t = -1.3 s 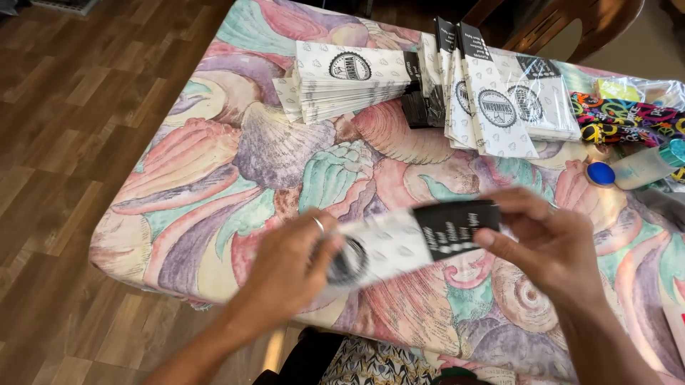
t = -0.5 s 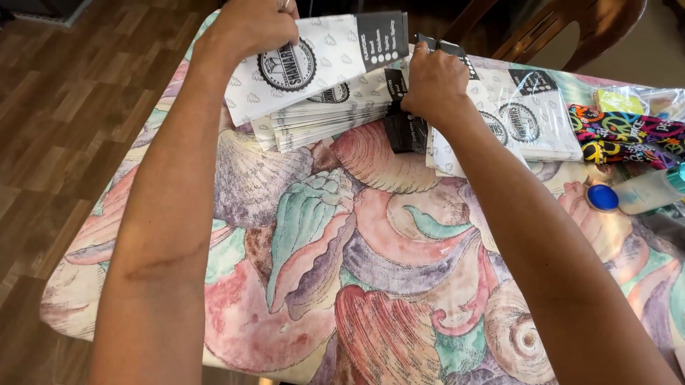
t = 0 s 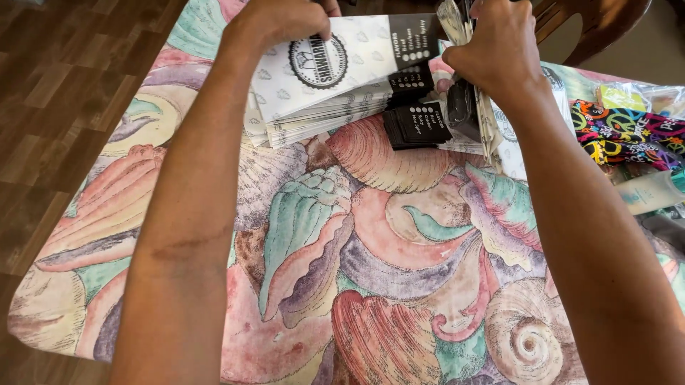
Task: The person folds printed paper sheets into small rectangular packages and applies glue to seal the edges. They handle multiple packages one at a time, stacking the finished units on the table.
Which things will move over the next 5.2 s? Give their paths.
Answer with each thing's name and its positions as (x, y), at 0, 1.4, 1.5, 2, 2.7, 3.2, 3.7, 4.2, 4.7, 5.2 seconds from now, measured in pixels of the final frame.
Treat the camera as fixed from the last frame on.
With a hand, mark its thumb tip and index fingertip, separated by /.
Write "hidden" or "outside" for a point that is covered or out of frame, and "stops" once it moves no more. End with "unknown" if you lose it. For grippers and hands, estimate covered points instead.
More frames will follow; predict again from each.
stack of folded shawarma wrappers: (342, 59) (365, 129) stops
bunch of nested shawarma wrappers: (482, 107) (422, 294) (410, 324) (418, 323) (444, 305) (300, 225) (451, 243) (437, 248) (317, 191) (310, 197)
folded shawarma wrapper sheet: hidden hidden hidden hidden hidden hidden hidden (540, 258) (527, 229) (530, 246)
left hand: (327, 39)/(342, 25) (362, 153)/(349, 150) (415, 221)/(401, 191) (403, 372)/(431, 282) (427, 362)/(459, 285) (275, 277)/(277, 227) (430, 274)/(450, 224) (411, 277)/(431, 226) (316, 232)/(316, 169) (459, 249)/(467, 236)
right hand: (464, 53)/(477, 8) (517, 307)/(479, 301) (534, 296)/(495, 284) (526, 332)/(524, 321) (546, 313)/(553, 292) (586, 289)/(586, 286) (532, 260)/(545, 249) (548, 259)/(553, 250) (616, 264)/(611, 243) (604, 269)/(607, 266)

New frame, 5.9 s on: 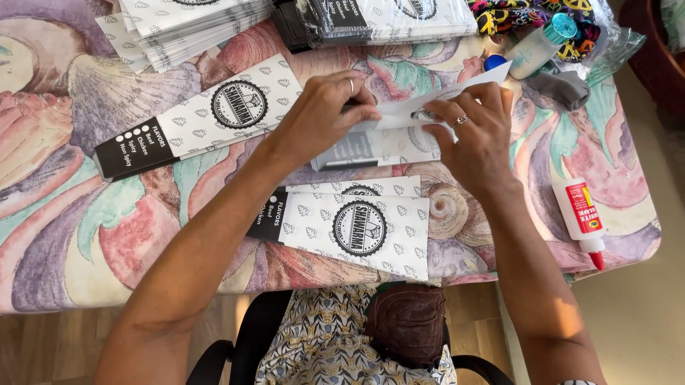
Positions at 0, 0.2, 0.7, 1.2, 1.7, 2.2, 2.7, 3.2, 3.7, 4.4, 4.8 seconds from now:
bunch of nested shawarma wrappers: (334, 226) (334, 226) (334, 226) (342, 233) (346, 224) (365, 224) (481, 294) (421, 215) (332, 183) (350, 184) (362, 183)
folded shawarma wrapper sheet: (412, 126) (468, 130) (452, 89) (416, 126) (420, 131) (420, 131) hidden hidden hidden hidden hidden
folded shawarma wrapper sheet: hidden hidden hidden hidden (379, 192) (416, 187) (423, 130) stops
left hand: (378, 114)/(369, 113) (368, 90)/(363, 86) (363, 148)/(402, 135) (344, 273)/(340, 207) (345, 190)/(344, 185) (379, 196)/(367, 190) (429, 101)/(415, 99) (419, 246)/(438, 158) (315, 229)/(340, 136) (325, 227)/(351, 132) (340, 225)/(366, 138)
right hand: (418, 123)/(427, 111) (512, 118)/(519, 127) (495, 77)/(485, 88) (434, 147)/(435, 135) (489, 163)/(470, 150) (410, 218)/(429, 205) (571, 275)/(568, 271) (485, 170)/(495, 154) (518, 143)/(527, 128) (469, 146)/(476, 136) (474, 158)/(490, 122)

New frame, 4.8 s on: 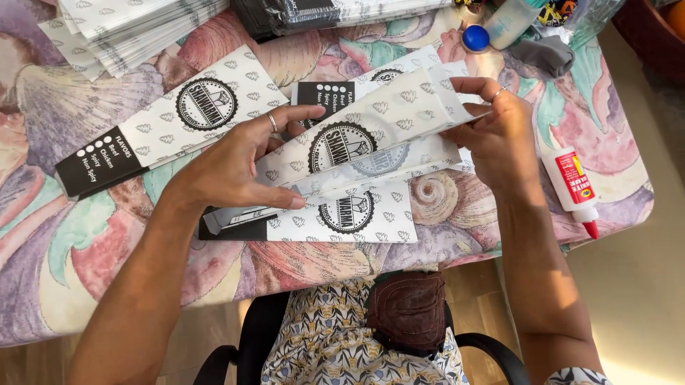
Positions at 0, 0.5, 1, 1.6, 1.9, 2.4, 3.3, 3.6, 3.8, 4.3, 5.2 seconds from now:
bunch of nested shawarma wrappers: (326, 163) (202, 124) (312, 144) (318, 158) (284, 141) (186, 107) (180, 123) stops
folded shawarma wrapper sheet: (417, 118) (430, 65) hidden hidden hidden hidden hidden hidden hidden hidden hidden
folded shawarma wrapper sheet: hidden hidden hidden (403, 119) (424, 97) (409, 85) (399, 102) (395, 114) (369, 83) (390, 107) (401, 91)
left hand: (301, 206)/(319, 113) (179, 170)/(161, 91) (270, 187)/(283, 94) (285, 201)/(302, 108) (247, 187)/(257, 90) (171, 150)/(131, 58) (361, 109)/(354, 103) (372, 117)/(360, 109) (351, 88)/(342, 84) (344, 134)/(346, 129) (353, 248)/(336, 205)
right hand: (437, 125)/(450, 86) (509, 87)/(503, 82) (508, 79)/(504, 68) (449, 115)/(467, 95) (488, 79)/(500, 79) (493, 103)/(494, 93) (525, 72)/(528, 57) (414, 109)/(432, 84) (451, 96)/(454, 98) (509, 18)/(507, 31) (396, 234)/(392, 218)

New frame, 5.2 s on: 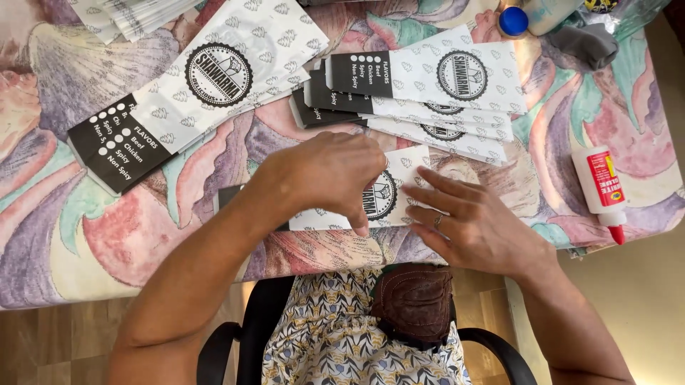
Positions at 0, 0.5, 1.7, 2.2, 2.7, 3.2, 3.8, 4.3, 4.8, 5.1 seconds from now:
bunch of nested shawarma wrappers: (342, 195) (364, 200) (503, 200) (438, 201) (437, 215) (487, 260) (440, 211) (434, 211) (495, 246) (453, 208)
folded shawarma wrapper sheet: hidden hidden hidden hidden (462, 177) (450, 148) (437, 114) (437, 114) hidden hidden
folded shawarma wrapper sheet: hidden hidden hidden hidden hidden hidden hidden (459, 171) (443, 66) (425, 102)
left hand: (364, 240)/(350, 194) (360, 212)/(365, 196) unknown
right hand: (410, 228)/(408, 212) (465, 201)/(443, 199) (605, 237)/(583, 244) (504, 170)/(501, 187) (459, 198)/(480, 180) (549, 282)/(548, 288) (494, 162)/(492, 185) (451, 191)/(482, 174) (539, 266)/(542, 271) (497, 191)/(502, 203)

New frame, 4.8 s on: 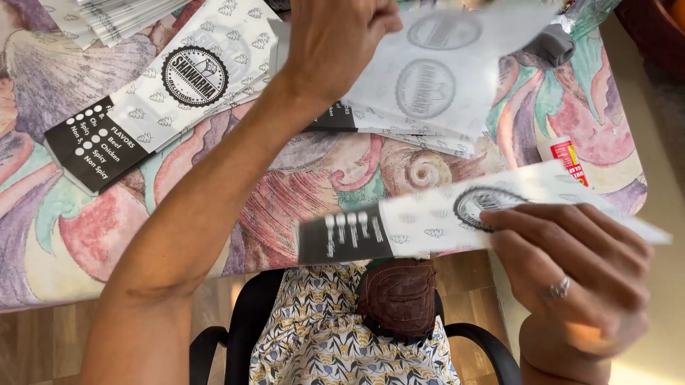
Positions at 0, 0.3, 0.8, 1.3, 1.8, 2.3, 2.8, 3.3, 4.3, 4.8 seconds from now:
bunch of nested shawarma wrappers: (455, 219) (421, 192) (390, 167) (368, 155) (335, 144) (142, 49) (346, 132) (390, 93) hidden hidden
folded shawarma wrapper sheet: (412, 64) (396, 97) (382, 90) (382, 90) hidden hidden hidden hidden hidden hidden
folded shawarma wrapper sheet: hidden hidden hidden hidden (437, 111) (406, 82) (429, 121) outside (445, 110) (401, 87)
folded shawarma wrapper sheet: hidden hidden hidden hidden hidden hidden hidden hidden (370, 131) (195, 116)
left hand: (400, 29)/(380, 35) (411, 113)/(393, 95) (349, 207)/(384, 131) (322, 191)/(347, 114) (288, 187)/(316, 100) (99, 93)/(80, 31) (292, 169)/(317, 91) (358, 143)/(388, 56) (332, 178)/(351, 93) (170, 169)/(160, 88)
right hand: (497, 237)/(501, 243) (462, 175)/(467, 186) (467, 144)/(547, 66) (473, 134)/(471, 118) (499, 116)/(492, 125) (497, 108)/(497, 98) (463, 113)/(465, 117) outside (484, 130)/(465, 108) (494, 109)/(498, 94)

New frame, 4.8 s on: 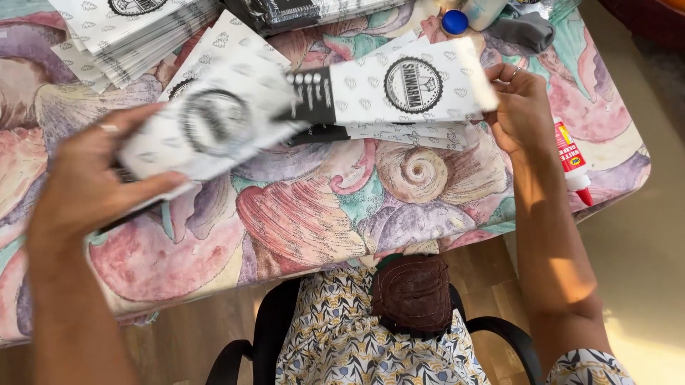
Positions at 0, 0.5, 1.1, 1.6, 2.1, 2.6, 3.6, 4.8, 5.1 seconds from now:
folded shawarma wrapper sheet: (385, 88) (389, 92) (374, 101) (369, 94) (379, 73) (374, 86) hidden hidden hidden
folded shawarma wrapper sheet: (193, 134) (175, 191) (175, 191) (175, 191) (175, 191) (175, 191) (175, 191) (142, 182) (411, 141)
loose pile of shawarma wrappers: (391, 130) (391, 130) (391, 130) (391, 130) (391, 130) (391, 130) (403, 149) stops
left hand: (177, 185)/(162, 114) (315, 158)/(301, 96) (350, 91)/(345, 91) (373, 70)/(356, 66) (362, 74)/(350, 67) (332, 110)/(289, 95) (363, 193)/(366, 132) (116, 240)/(102, 220) (353, 179)/(329, 174)
right hand: (479, 97)/(479, 82) (479, 88)/(484, 78) (510, 82)/(509, 58) (389, 87)/(402, 81) (607, 33)/(587, 9) (390, 143)/(370, 74) (417, 191)/(391, 120) (428, 176)/(411, 124) (560, 109)/(560, 51)

